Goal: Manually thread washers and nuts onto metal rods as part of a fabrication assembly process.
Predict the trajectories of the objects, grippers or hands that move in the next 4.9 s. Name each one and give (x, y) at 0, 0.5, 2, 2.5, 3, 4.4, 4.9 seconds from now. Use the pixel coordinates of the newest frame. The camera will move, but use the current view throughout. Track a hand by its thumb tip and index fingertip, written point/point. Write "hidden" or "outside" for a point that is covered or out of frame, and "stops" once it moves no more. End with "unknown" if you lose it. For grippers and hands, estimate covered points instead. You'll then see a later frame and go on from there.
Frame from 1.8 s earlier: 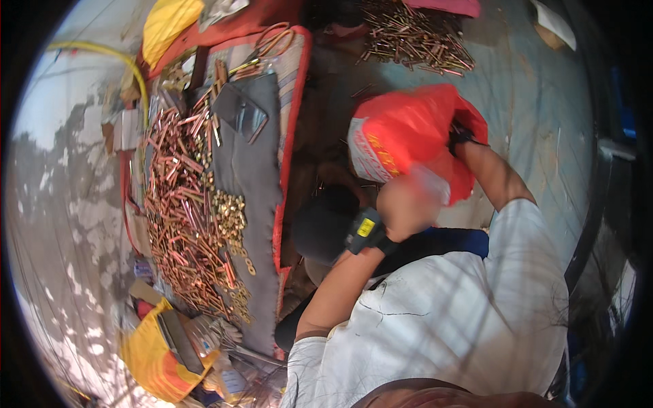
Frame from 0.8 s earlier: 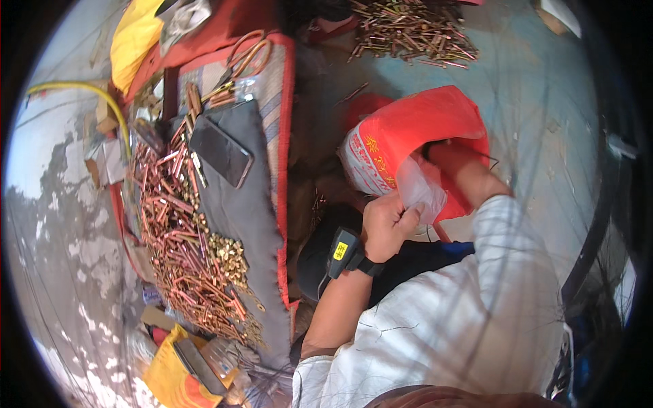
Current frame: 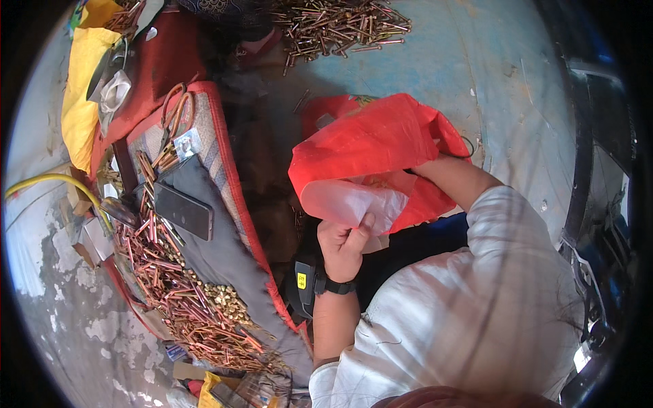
red woven bag: (377, 158) (343, 179) (400, 232) (402, 237) (355, 346) (314, 337) (314, 337)
translucent plastic scoop: hidden hidden hidden (417, 190) (368, 221) (145, 249) (163, 280)
batch of brass washers: hidden hidden hidden (399, 190) (349, 195) (257, 354) (261, 354)
left hand: (368, 219)/(371, 223) (395, 227)/(391, 229) (413, 245)/(411, 241) (369, 249)/(370, 243) (342, 288)/(344, 277) (282, 331)/(259, 333) (278, 349)/(265, 354)
right hand: (379, 141)/(382, 133) (346, 164)/(348, 156) unknown

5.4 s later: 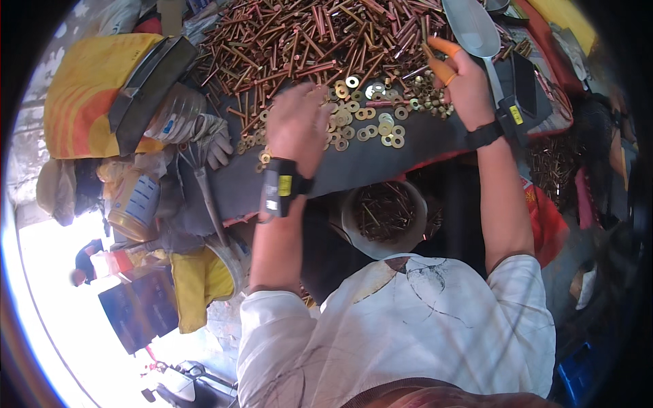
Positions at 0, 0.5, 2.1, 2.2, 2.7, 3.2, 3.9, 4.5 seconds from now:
red woven bag: (543, 224) (543, 224) (554, 204) (539, 184) stops
copper-colored metal sleeve: (425, 33) hidden hidden hidden (381, 56) (362, 92) (366, 61) (390, 72)
brass washer: hidden hidden hidden hidden hidden hidden (369, 90) (346, 94)
left hand: (328, 107)/(323, 88) (278, 96)/(272, 83) (538, 177)/(551, 142) (516, 163)/(526, 130) (264, 114)/(255, 97) (303, 93)/(301, 87) (329, 110)/(336, 114) (328, 105)/(331, 108)
right hand: (435, 64)/(432, 47) (355, 97)/(346, 74) unknown

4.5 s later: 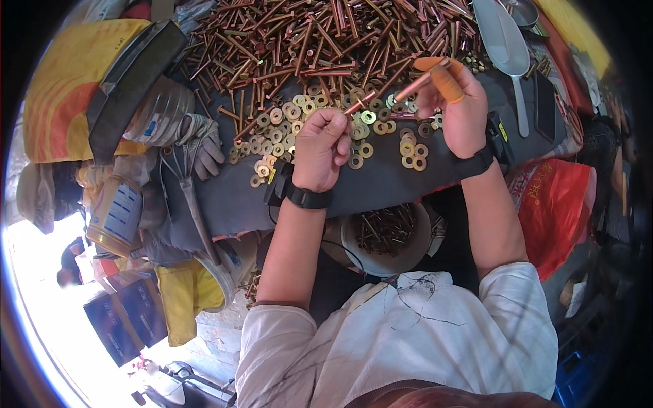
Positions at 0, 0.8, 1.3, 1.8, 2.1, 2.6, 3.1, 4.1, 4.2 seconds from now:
copper-colored metal sleeve: (418, 83) (431, 79) (417, 103) (416, 116) (388, 123) (375, 124) (371, 115) (381, 126) (382, 128)
copper-colored threaded bolt: (357, 106) (378, 106) (388, 116) (395, 123) (377, 132) (364, 135) (364, 120) (374, 128) (375, 131)
brass washer: (360, 103) (365, 109) (365, 122) (364, 136) (363, 146) (351, 159) hidden hidden hidden
left hand: (339, 115)/(341, 117) (359, 114)/(359, 115) (374, 112)/(381, 106) (387, 123)/(392, 129) (317, 105)/(368, 92) (307, 109)/(363, 100) (346, 110)/(366, 122) (367, 129)/(366, 135) (367, 130)/(365, 136)
right hand: (431, 72)/(420, 67) (459, 70)/(442, 66) (409, 110)/(405, 100) (398, 128)/(396, 114) (391, 114)/(382, 114) (355, 141)/(351, 131) (433, 124)/(438, 115) (403, 125)/(405, 112) (402, 125)/(404, 113)

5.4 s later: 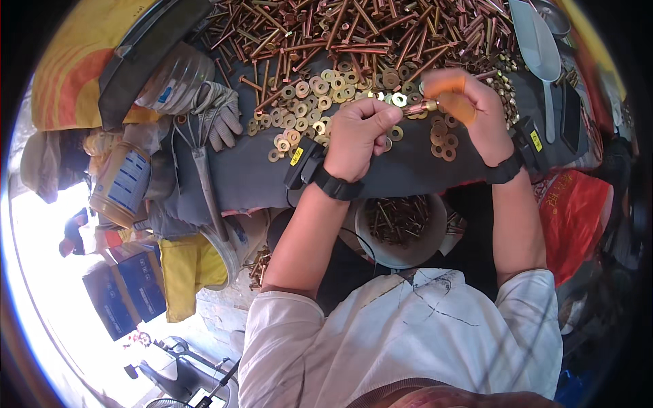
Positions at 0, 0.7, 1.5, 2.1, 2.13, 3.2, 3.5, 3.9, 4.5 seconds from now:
copper-colored threaded bolt: (252, 85) (248, 84) (382, 72) (406, 83) (406, 85) (419, 92) (421, 91) (429, 92) (413, 80)
brass washer: hidden hidden (417, 83) (430, 77) (428, 78) (432, 81) (431, 78) (411, 101) (392, 90)
left hand: (396, 108)/(393, 116) (292, 82)/(289, 66) (331, 79)/(335, 72) (363, 90)/(370, 82) (364, 90)/(371, 83) (390, 96)/(398, 95) (392, 96)/(400, 99) (400, 102)/(405, 105) (384, 93)/(390, 93)
right hand: (434, 106)/(432, 99) (417, 114)/(414, 107) (427, 81)/(415, 60) (439, 77)/(427, 59) (437, 78)/(425, 61) (441, 84)/(425, 68) (443, 80)/(427, 62) (423, 112)/(420, 96) (488, 70)/(481, 61)

